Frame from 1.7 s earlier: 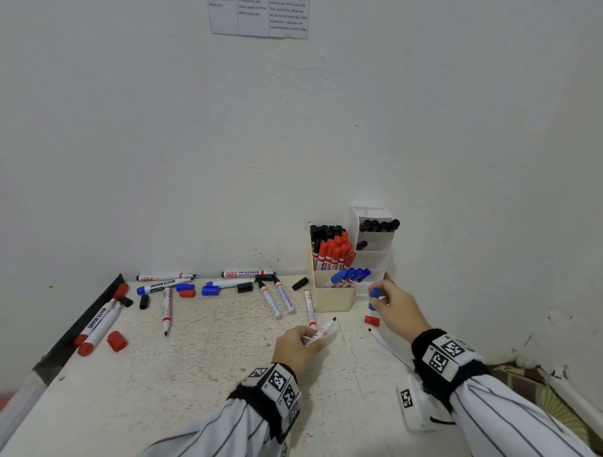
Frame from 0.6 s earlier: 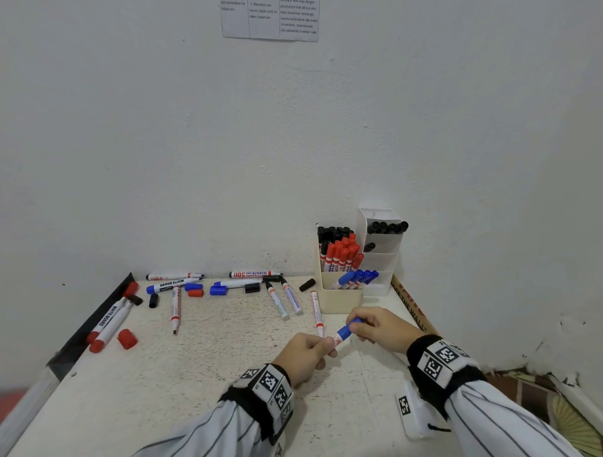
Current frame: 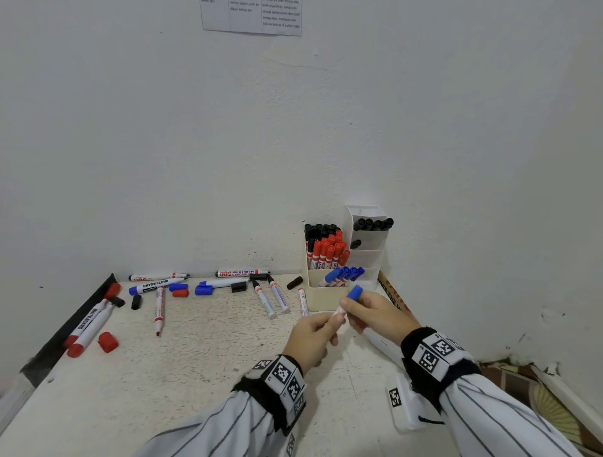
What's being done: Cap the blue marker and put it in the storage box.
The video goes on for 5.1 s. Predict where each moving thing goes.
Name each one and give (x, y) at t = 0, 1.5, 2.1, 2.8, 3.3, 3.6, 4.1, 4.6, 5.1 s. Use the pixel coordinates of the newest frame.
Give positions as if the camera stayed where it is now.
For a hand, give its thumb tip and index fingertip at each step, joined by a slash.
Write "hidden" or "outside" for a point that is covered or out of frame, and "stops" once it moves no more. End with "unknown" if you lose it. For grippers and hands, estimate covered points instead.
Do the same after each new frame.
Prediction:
slim blue marker: (341, 310) (319, 274) (327, 276) stops
slim light blue cap: (354, 294) (327, 264) (330, 268) stops
black whiteboard marker: (383, 346) hidden (172, 326) (159, 328) (161, 332) (163, 332) (167, 330) (179, 338) (183, 337)
wide blue cap: (204, 290) (204, 290) (204, 290) (207, 298) (217, 306) (208, 303) (204, 313) (216, 323) (231, 340)
left hand: (342, 311)/(348, 325) (272, 330)/(273, 322) (185, 327)/(178, 314) (158, 327)/(165, 322) (173, 327)/(173, 324) (175, 329)/(174, 325) (179, 328)/(179, 319) (190, 337)/(199, 331) (197, 338)/(202, 327)
right hand: (340, 297)/(343, 312) (323, 263)/(323, 266) (267, 256)/(266, 254) (200, 306)/(202, 294) (213, 312)/(208, 306) (202, 310)/(201, 302) (203, 313)/(196, 306) (219, 321)/(210, 316) (237, 337)/(227, 333)

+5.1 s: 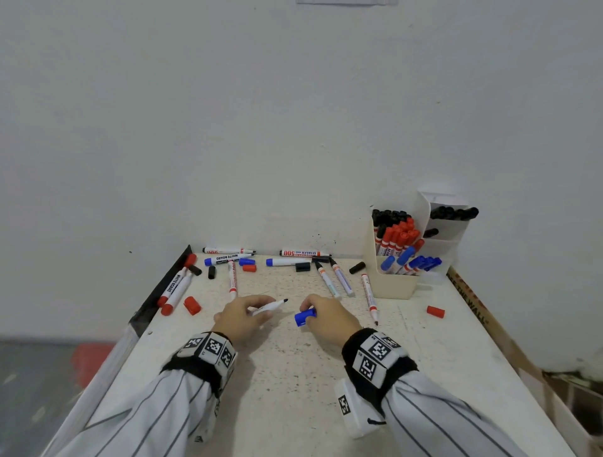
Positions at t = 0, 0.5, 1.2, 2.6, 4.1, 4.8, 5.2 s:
black whiteboard marker: (267, 308) (271, 312) (269, 312) (271, 324) (253, 295) (274, 300) (274, 303)
wide blue cap: (304, 317) (301, 303) (295, 309) (295, 301) (299, 290) stops
wide black cap: (302, 267) (302, 267) (302, 267) (302, 267) (295, 258) (299, 283) (305, 283)
left hand: (273, 311)/(279, 301) (277, 316)/(284, 307) (275, 313)/(280, 303) (274, 317)/(285, 309) (251, 298)/(255, 284) (265, 303)/(275, 290) (269, 308)/(275, 294)
right hand: (312, 314)/(302, 309) (306, 301)/(295, 295) (292, 307)/(292, 301) (295, 289)/(293, 294) (297, 262)/(287, 254) (305, 287)/(291, 281) (302, 288)/(291, 281)

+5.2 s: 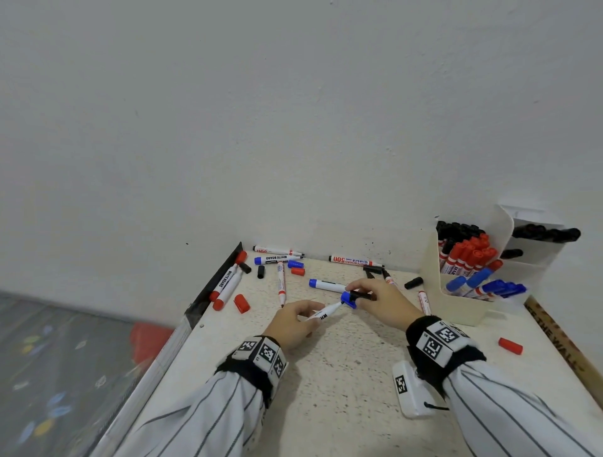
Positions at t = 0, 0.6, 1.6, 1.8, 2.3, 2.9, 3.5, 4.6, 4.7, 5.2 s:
black whiteboard marker: (324, 312) (325, 313) (323, 311) (325, 312) (345, 291) (374, 295) (385, 299) (504, 224) (574, 219) (539, 252)
wide black cap: (360, 295) (358, 290) (343, 300) (345, 302) (369, 285) (394, 287) (407, 293) (558, 201) outside (568, 251)
blue whiteboard marker: (330, 285) (330, 285) (330, 285) (330, 285) (330, 285) (330, 285) (330, 285) (355, 289) (350, 286) (343, 286)
left hand: (320, 317)/(326, 303) (321, 318)/(325, 303) (330, 316)/(327, 309) (331, 314)/(331, 310) (358, 288)/(357, 289) (378, 283)/(380, 311) (399, 295)/(382, 313) (358, 275)/(359, 271) (344, 278)/(345, 270) (329, 286)/(331, 279)
right hand: (356, 300)/(344, 291) (351, 297)/(349, 285) (343, 288)/(342, 296) (341, 288)/(344, 299) (371, 263)/(379, 289) (397, 264)/(403, 288) (410, 273)/(411, 296) (543, 191)/(548, 197) outside (565, 252)/(566, 238)

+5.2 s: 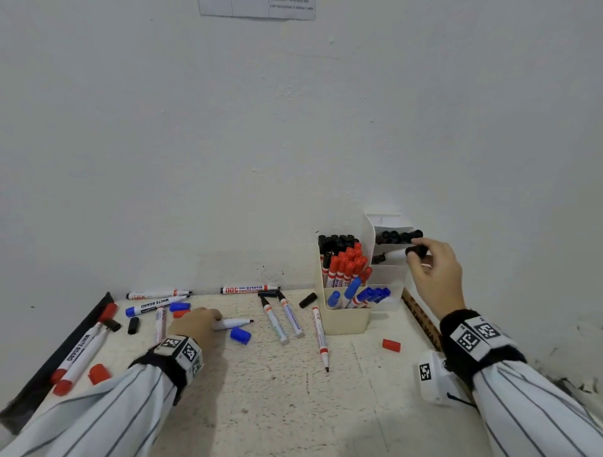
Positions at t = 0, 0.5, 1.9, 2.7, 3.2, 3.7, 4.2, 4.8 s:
black whiteboard marker: (398, 254) (385, 258) stops
wide blue cap: (240, 335) (240, 335) (240, 335) (228, 326) (212, 337) (236, 330) (245, 329) (252, 347)
wide black cap: (416, 251) (389, 257) stops
blue whiteboard marker: (229, 323) (218, 316) (149, 334) (189, 352) (188, 357) (216, 343) (228, 343) (234, 355)
left hand: (216, 326)/(221, 315) (208, 322)/(208, 317) (133, 343)/(143, 356) (178, 354)/(185, 345) (200, 364)/(193, 347) (219, 336)/(218, 339) (234, 332)/(233, 357) (240, 346)/(240, 362)
right hand: (413, 253)/(412, 240) (388, 261)/(389, 250) (228, 329)/(218, 308) (220, 334)/(216, 318) (207, 323)/(209, 335) (236, 312)/(243, 334) (245, 306)/(249, 330) (252, 328)/(255, 349)

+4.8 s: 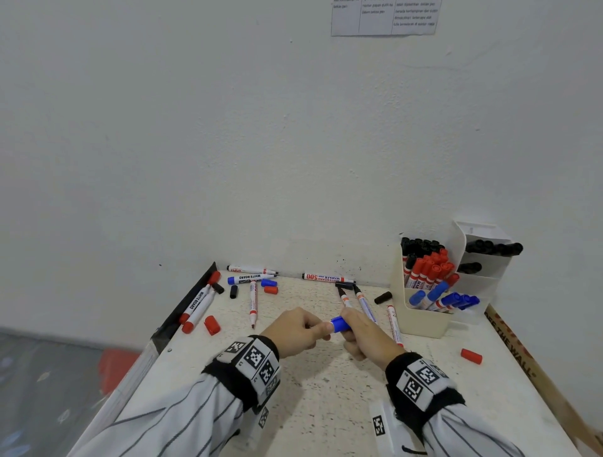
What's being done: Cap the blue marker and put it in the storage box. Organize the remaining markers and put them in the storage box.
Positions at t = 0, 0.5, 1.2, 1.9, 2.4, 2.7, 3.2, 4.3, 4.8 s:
wide blue cap: (340, 324) (353, 317) (366, 318) (377, 321) (385, 323) (382, 327) (458, 246) (469, 293) hidden
blue whiteboard marker: (325, 328) (329, 326) (344, 326) (361, 325) (373, 328) (371, 333) (422, 262) (459, 293) hidden
blue whiteboard marker: (250, 278) (250, 278) (250, 278) (250, 278) (250, 278) (250, 278) (250, 278) (251, 279) (244, 254)
left hand: (333, 320)/(329, 335) (345, 332)/(338, 332) (355, 324)/(351, 338) (373, 330)/(352, 336) (379, 318)/(371, 346) (377, 324)/(368, 350) (316, 283)/(312, 286) (242, 275)/(243, 273) (242, 265)/(234, 264)
right hand: (342, 308)/(344, 326) (357, 309)/(350, 311) (361, 299)/(367, 322) (380, 302)/(381, 324) (383, 297)/(393, 322) (381, 301)/(389, 328) (436, 239)/(445, 241) (471, 286)/(463, 285) (440, 213)/(434, 217)

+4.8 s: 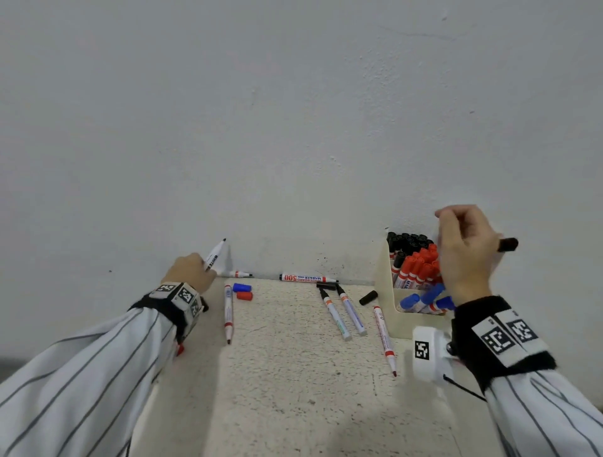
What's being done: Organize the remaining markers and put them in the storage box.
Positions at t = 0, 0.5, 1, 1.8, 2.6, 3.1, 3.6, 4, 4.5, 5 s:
blue whiteboard marker: (213, 258) (174, 293) (162, 316) (245, 325) (287, 356) (300, 354) (305, 351) (306, 354) (313, 357) (318, 370)
wide blue cap: (242, 287) (239, 288) (249, 283) (291, 291) (320, 327) (330, 324) (339, 320) (338, 324) (347, 325) (343, 341)
left hand: (211, 270)/(201, 270) (181, 296)/(181, 303) (173, 319)/(172, 325) (243, 323)/(251, 329) (294, 348)/(293, 332) (303, 345)/(304, 336) (309, 342)/(310, 336) (309, 341)/(312, 339) (318, 342)/(319, 335) (331, 360)/(327, 355)
right hand: (443, 210)/(437, 215) (241, 297)/(232, 287) (235, 286)/(239, 285) (289, 300)/(277, 287) (323, 326)/(312, 321) (333, 323)/(324, 313) (347, 316)/(338, 308) (344, 325)/(335, 316) (356, 318)/(346, 314) (342, 317)/(346, 346)

